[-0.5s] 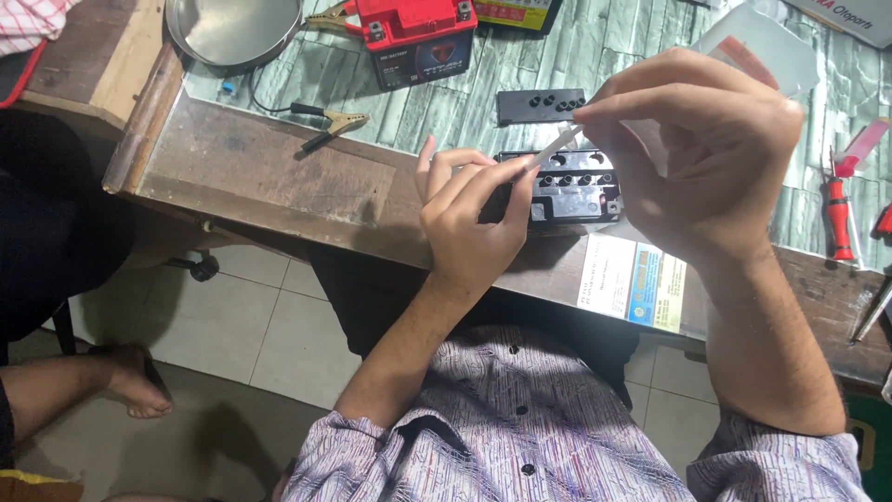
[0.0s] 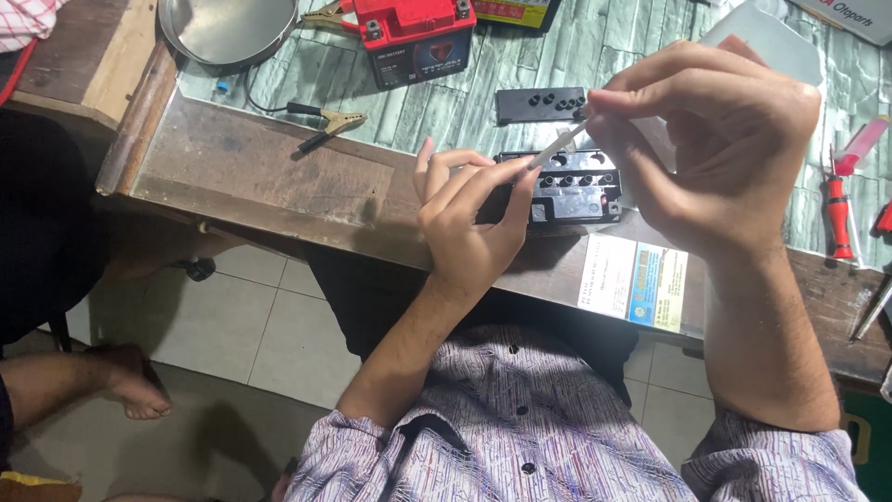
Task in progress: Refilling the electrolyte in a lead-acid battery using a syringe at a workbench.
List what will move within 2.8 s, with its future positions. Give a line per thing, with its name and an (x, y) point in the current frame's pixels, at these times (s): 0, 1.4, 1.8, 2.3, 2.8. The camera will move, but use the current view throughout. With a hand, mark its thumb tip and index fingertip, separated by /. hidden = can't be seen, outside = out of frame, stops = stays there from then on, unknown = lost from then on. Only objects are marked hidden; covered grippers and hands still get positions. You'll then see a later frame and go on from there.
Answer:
right hand: (590, 101)/(595, 116) (633, 81)/(640, 108) (636, 62)/(663, 62) (596, 80)/(609, 103) (670, 50)/(754, 56)

